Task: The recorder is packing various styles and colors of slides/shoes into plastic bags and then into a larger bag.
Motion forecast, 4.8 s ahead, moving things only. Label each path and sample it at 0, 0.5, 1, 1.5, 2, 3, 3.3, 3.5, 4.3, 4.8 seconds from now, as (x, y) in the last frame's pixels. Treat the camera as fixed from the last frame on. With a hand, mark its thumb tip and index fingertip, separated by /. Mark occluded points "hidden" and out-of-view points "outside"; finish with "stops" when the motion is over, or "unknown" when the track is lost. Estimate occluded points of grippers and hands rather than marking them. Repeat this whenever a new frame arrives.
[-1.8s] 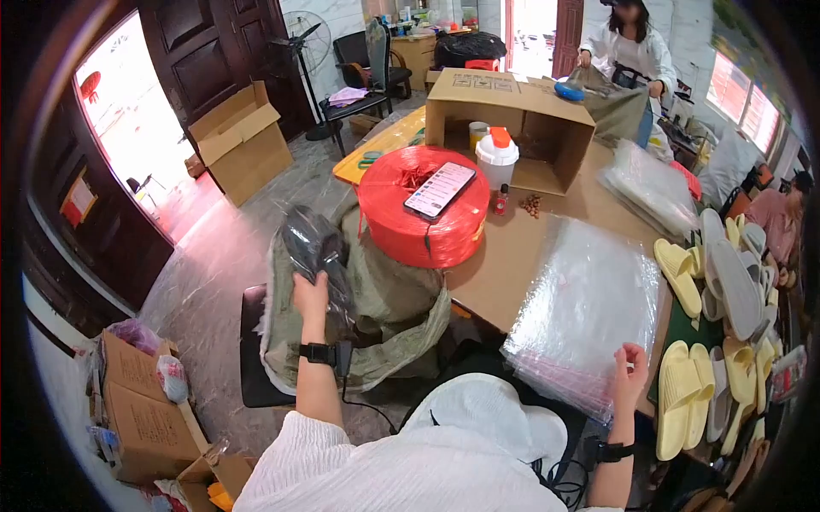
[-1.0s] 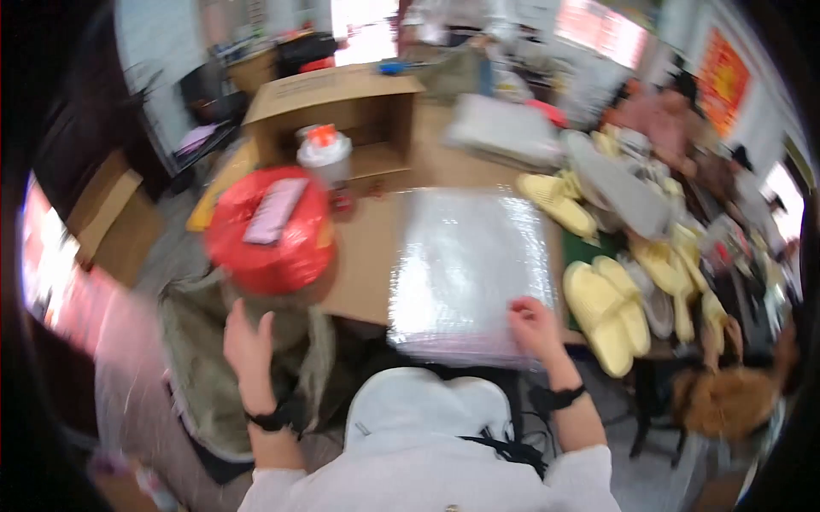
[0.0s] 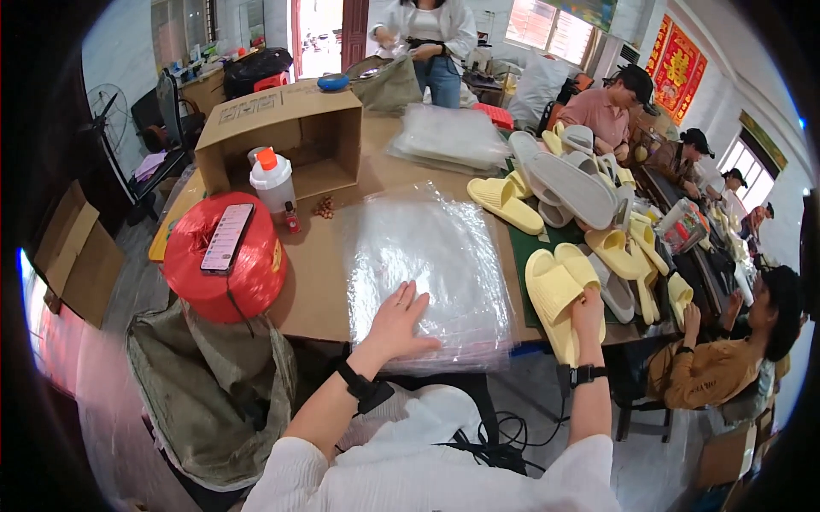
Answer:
pair of yellow slides: (565, 297) (554, 334) (545, 348) (538, 351) (476, 371) (431, 271) (426, 272) (425, 279) (425, 278) (430, 283)
clear plastic bag: (427, 275) (430, 277) (428, 280) (426, 280) (431, 272) (430, 278) (429, 286) (432, 291) (426, 289) (432, 284)
left hand: (433, 341)/(426, 295) (420, 327)/(420, 314) (428, 335)/(423, 313) (427, 342)/(429, 328) (421, 314)/(423, 312) (453, 350)/(459, 348) (394, 352)/(401, 347) (357, 317)/(349, 315) (350, 333)/(356, 335) (371, 328)/(371, 330)
right hand: (579, 301)/(581, 294) (565, 323)/(567, 308) (557, 339)/(561, 322) (550, 342)/(554, 324) (499, 371)/(497, 348) (427, 263)/(428, 264) (409, 295)/(427, 262) (443, 404)/(433, 384) (510, 329)/(506, 332) (506, 316)/(497, 313)

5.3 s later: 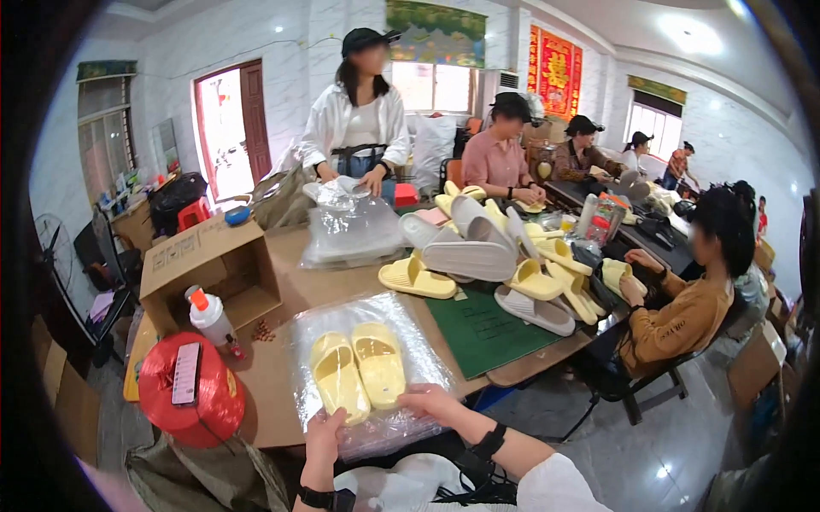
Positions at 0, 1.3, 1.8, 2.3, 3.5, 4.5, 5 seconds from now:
pair of yellow slides: (359, 370) (139, 468) hidden hidden hidden hidden hidden
clear plastic bag: (363, 371) (142, 472) hidden hidden hidden hidden hidden
pair of yellow slides: hidden hidden hidden (535, 278) (529, 266) (427, 363) (429, 359)
left hand: (340, 412)/(338, 405) (174, 499)/(160, 500) (209, 486)/(182, 484) (359, 413)/(351, 392) (365, 413)/(353, 392) stops
right hand: (400, 397)/(397, 393) (416, 389)/(412, 371) (422, 390)/(420, 372) (405, 398)/(406, 379) (542, 279)/(540, 283) (426, 364)/(452, 356) (427, 383)/(448, 359)

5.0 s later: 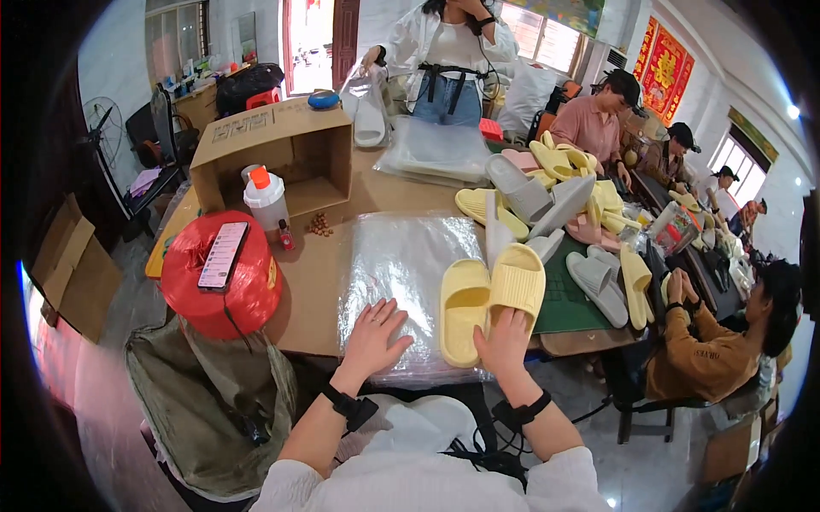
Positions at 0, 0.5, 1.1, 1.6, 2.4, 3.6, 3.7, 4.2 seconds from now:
pair of yellow slides: (492, 302) (526, 298) (567, 281) (591, 290) (459, 284) (549, 323) (553, 347) (493, 374)
right hand: (480, 325)/(509, 309) (530, 274)/(548, 281) (579, 256)/(590, 261) (608, 248)/(611, 251) (474, 249)/(486, 258) (551, 322)/(546, 319) (558, 343)/(553, 336) (503, 368)/(504, 355)

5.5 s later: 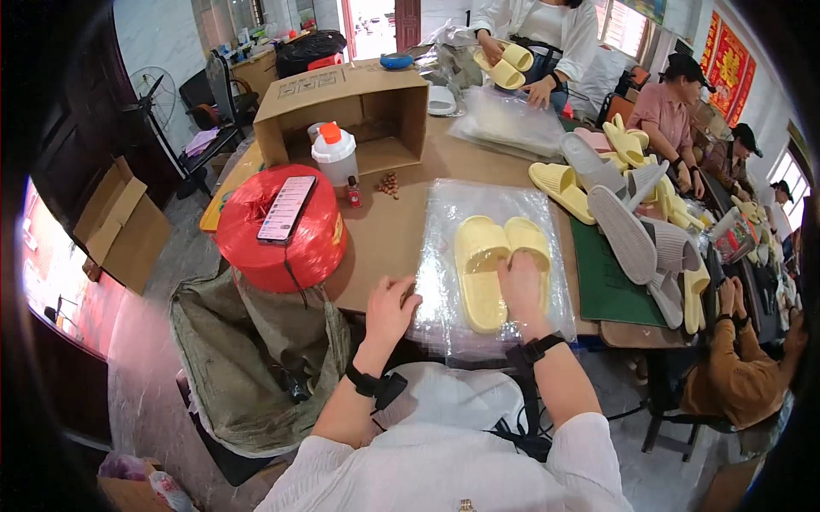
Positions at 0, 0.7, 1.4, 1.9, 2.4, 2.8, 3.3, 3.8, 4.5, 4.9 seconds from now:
pair of yellow slides: (502, 269) (504, 270) (503, 270) (503, 268) (504, 265) (505, 267) (500, 252) (494, 255) (494, 255) (494, 263)
left hand: (420, 293)/(413, 279) (448, 419)/(456, 406) outside (404, 208)/(378, 182) (392, 192)/(376, 180) (408, 192)/(394, 178) (481, 327)/(469, 258) (417, 318)/(429, 297) (419, 336)/(424, 320) (427, 304)/(420, 312)
right hand: (501, 259)/(511, 262) (502, 260)/(512, 264) (502, 265)/(512, 268) (498, 270)/(510, 272) (497, 278)/(510, 278) (497, 278)/(511, 280) (488, 263)/(500, 251) (558, 336)/(558, 317) (559, 326)/(554, 328) (556, 296)/(557, 305)

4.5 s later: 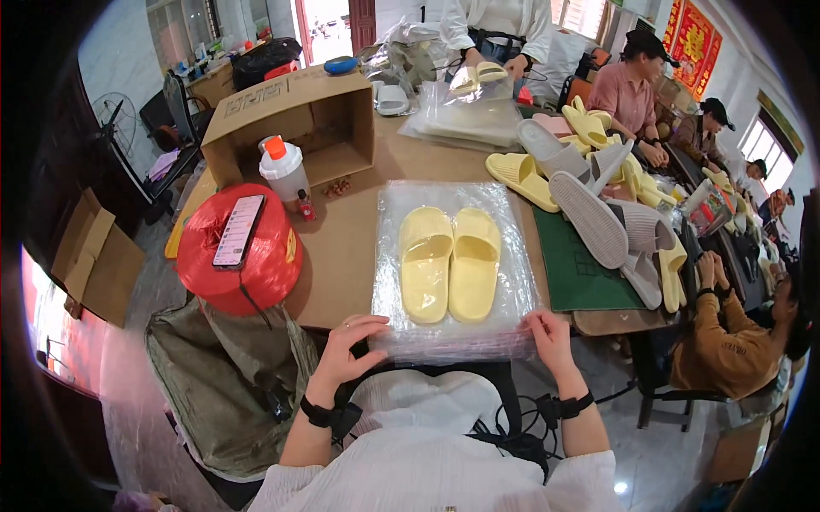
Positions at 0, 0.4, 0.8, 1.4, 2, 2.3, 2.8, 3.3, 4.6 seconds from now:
pair of yellow slides: (450, 264) (450, 266) (449, 263) (450, 259) (473, 249) (476, 258) (141, 342) (273, 402) hidden
clear plastic bag: (455, 269) (451, 261) (451, 259) (450, 253) (469, 243) (475, 253) (137, 342) (272, 399) hidden
left hand: (383, 348)/(386, 330) (388, 313)/(383, 322) (393, 306)/(380, 318) (409, 290)/(393, 287) (437, 306)/(437, 286) (450, 343)/(449, 311) (198, 361)/(183, 365) (234, 356)/(195, 352) (432, 311)/(428, 288)
right hand: (529, 320)/(524, 323) (523, 290)/(525, 299) (478, 309)/(480, 283) (472, 307)/(486, 276) (491, 305)/(528, 265) (486, 321)/(501, 291) (495, 307)/(500, 293) (489, 313)/(493, 302) (613, 235)/(622, 227)

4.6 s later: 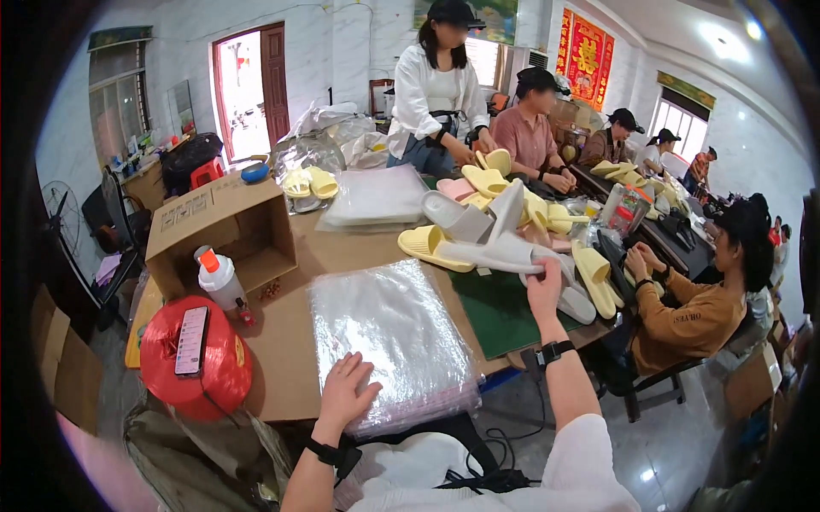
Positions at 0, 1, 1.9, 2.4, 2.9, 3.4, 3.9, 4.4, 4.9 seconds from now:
grey slide: (497, 255) (387, 332) (340, 326) (349, 328) (347, 314) (370, 343) stops
grey slide: (545, 260) hidden (426, 369) (442, 388) (423, 361) (412, 344) stops
left hand: (378, 386)/(370, 367) (381, 385)/(372, 362) (343, 363)/(297, 346) (321, 352)/(284, 322) (325, 348)/(320, 345) (379, 381)/(357, 369) (379, 382)/(358, 372) (377, 389)/(363, 374) (377, 389)/(364, 374)
right hand: (530, 274)/(536, 265) (456, 279)/(448, 284) (445, 305)/(442, 300) (449, 323)/(447, 317) (446, 300)/(443, 292) (404, 331)/(415, 328) (388, 339)/(405, 331) stops

